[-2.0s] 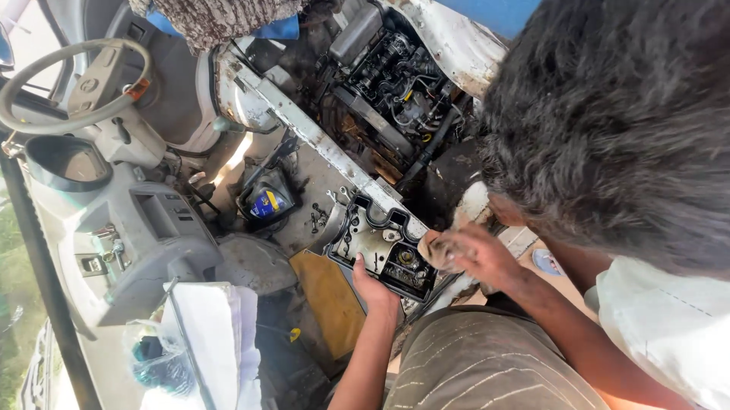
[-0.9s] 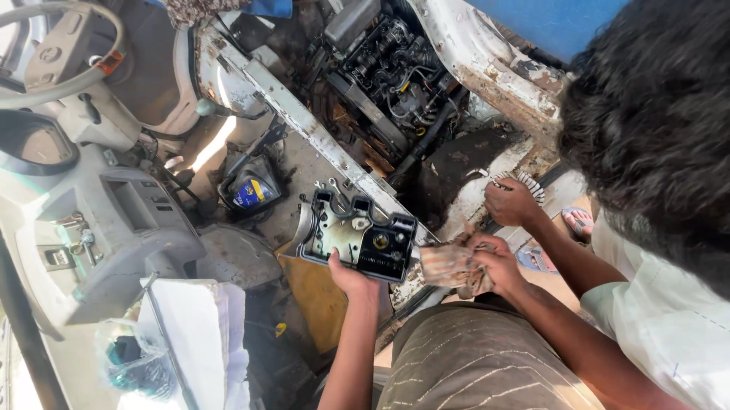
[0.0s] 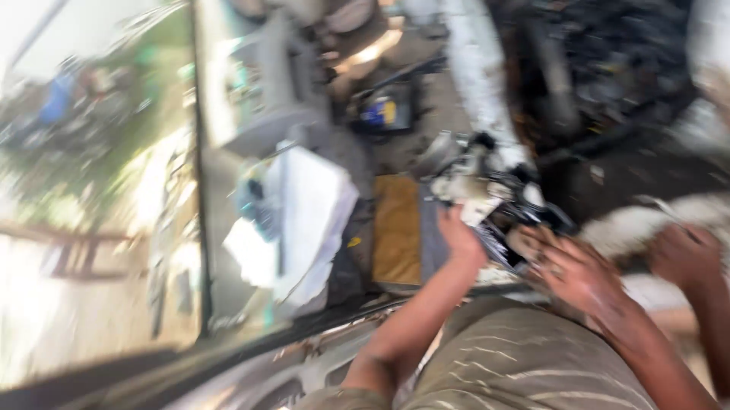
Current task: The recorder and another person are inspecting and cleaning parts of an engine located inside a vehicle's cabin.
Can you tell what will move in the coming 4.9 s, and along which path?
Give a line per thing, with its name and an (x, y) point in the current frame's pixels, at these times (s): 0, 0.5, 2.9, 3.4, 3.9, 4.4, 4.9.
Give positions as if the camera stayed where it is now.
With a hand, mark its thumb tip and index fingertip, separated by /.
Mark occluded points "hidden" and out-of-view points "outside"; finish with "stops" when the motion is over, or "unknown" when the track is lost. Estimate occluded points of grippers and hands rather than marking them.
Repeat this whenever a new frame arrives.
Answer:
black engine valve cover: (493, 205) (505, 184) (477, 127) (449, 192) (429, 206) (411, 274) (407, 335)
dirty checked rag: (529, 244) (523, 250) outside stops
green-handled and pink-handled pliers: hidden hidden outside outside outside (517, 239) (493, 196)
left hand: (459, 204)/(450, 199) (453, 206)/(450, 200) (576, 152)/(607, 160) (478, 200)/(494, 199) (454, 207)/(468, 203) (431, 243)/(437, 241) (408, 282)/(408, 287)
right hand: (543, 268)/(542, 249) (545, 263)/(549, 244) outside unknown

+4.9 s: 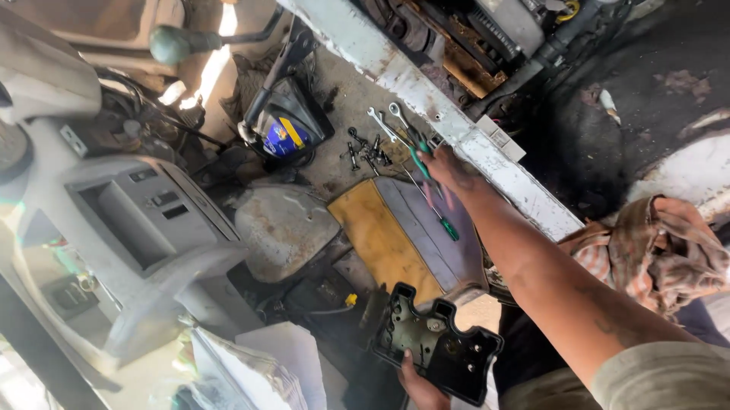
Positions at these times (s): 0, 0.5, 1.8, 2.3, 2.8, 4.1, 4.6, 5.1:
black engine valve cover: (436, 344) (419, 266) (390, 218) stops
dirty checked rag: (650, 256) (650, 256) (546, 318) outside outside outside outside (579, 317)
green-handled and pink-handled pliers: (427, 173) (401, 160) stops
left hand: (404, 351)/(407, 343) (401, 275)/(392, 266) (444, 324)/(470, 290) (477, 408)/(483, 374) outside outside outside (545, 379)/(522, 352)
right hand: (421, 158)/(432, 154) (550, 249)/(533, 226) (575, 308)/(566, 297) outside outside outside outside (578, 326)/(557, 310)

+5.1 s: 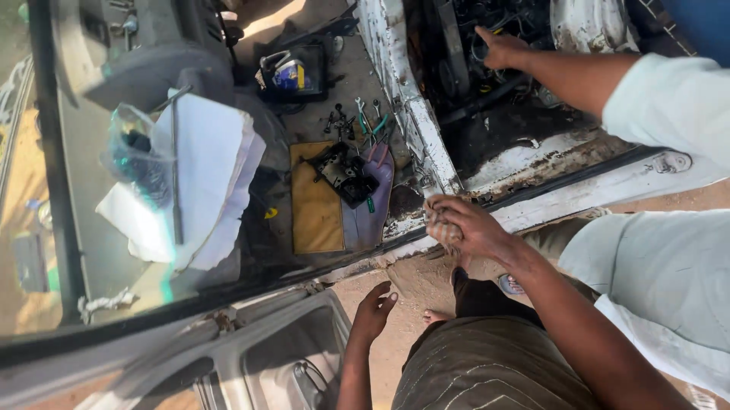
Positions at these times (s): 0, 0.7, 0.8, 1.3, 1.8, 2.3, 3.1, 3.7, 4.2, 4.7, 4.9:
black engine valve cover: (343, 174) (343, 174) (343, 174) (343, 174) (343, 174) (343, 174) (343, 174) (343, 172) (352, 140) (418, 112) (437, 113)
dirty checked rag: (445, 225) (457, 190) (457, 191) (450, 208) (448, 208) (449, 209) (458, 198) (450, 191) (449, 178) (550, 178) (515, 185)
left hand: (396, 295)/(389, 281) (415, 148)/(409, 151) (422, 117)/(408, 128) (438, 100)/(411, 120) (435, 102)/(407, 125) (437, 103)/(409, 124) (352, 166)/(335, 167) (332, 171)/(337, 181) (329, 143)/(350, 144) (388, 114)/(409, 111) (415, 116)/(422, 98)
right hand: (440, 240)/(435, 217) (448, 215)/(452, 185) (449, 220)/(454, 187) (450, 234)/(448, 200) (450, 235)/(447, 202) (449, 237)/(446, 201) (454, 221)/(455, 192) (443, 215)/(447, 187) (442, 194)/(450, 175) (545, 201)/(578, 155) (507, 198)/(528, 157)

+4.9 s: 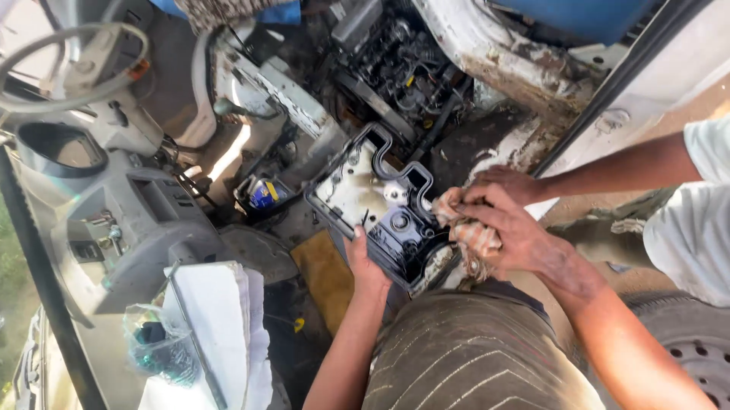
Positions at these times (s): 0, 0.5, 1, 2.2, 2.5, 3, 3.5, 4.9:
black engine valve cover: (376, 208) (375, 193) (370, 190) (398, 226) (387, 234) (380, 249) (399, 252) (404, 263)
dirty checked rag: (470, 233) (455, 252) (462, 291) (463, 218) (470, 222) (477, 229) (475, 223) (476, 230)
left hand: (356, 229)/(358, 204) (370, 230)/(354, 198) (361, 224)/(348, 197) (404, 259)/(369, 215) (381, 258)/(356, 222) (373, 265)/(351, 229) (386, 265)/(365, 226) (394, 275)/(378, 232)
right hand: (472, 245)/(462, 208) (449, 263)/(447, 230) (479, 305)/(451, 272) (454, 219)/(450, 193) (474, 222)/(468, 210) (474, 197)/(464, 188) (432, 179)/(427, 169) (454, 193)/(432, 187)

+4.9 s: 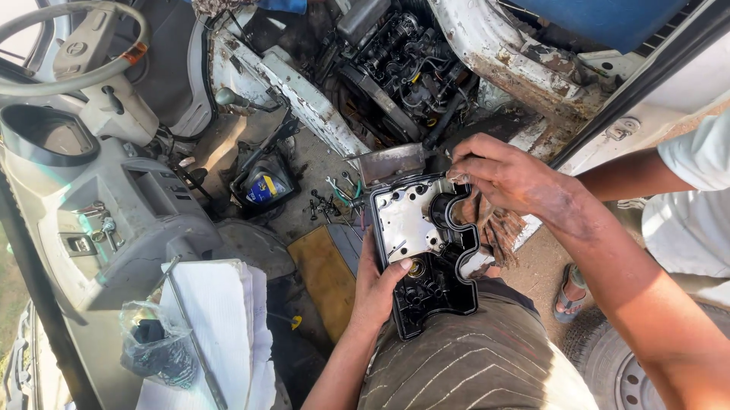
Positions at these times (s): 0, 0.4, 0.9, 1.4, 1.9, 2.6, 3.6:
black engine valve cover: (422, 248) (429, 252) (432, 251) (429, 251) (413, 242) (408, 216) (394, 222)
dirty checked rag: (493, 219) (499, 226) (496, 221) (500, 229) (487, 233) (451, 199) (524, 231)
left hand: (408, 262)/(390, 219) (416, 267)/(397, 218) (418, 267)/(397, 214) (414, 269)/(396, 218) (400, 270)/(383, 225) (412, 253)/(369, 206) (374, 248)/(361, 216)
right hand: (471, 181)/(450, 174) (472, 190)/(445, 178) (493, 190)/(476, 171) (474, 182)/(465, 172) (466, 206)/(464, 190) (444, 196)/(446, 197) (607, 204)/(604, 204)

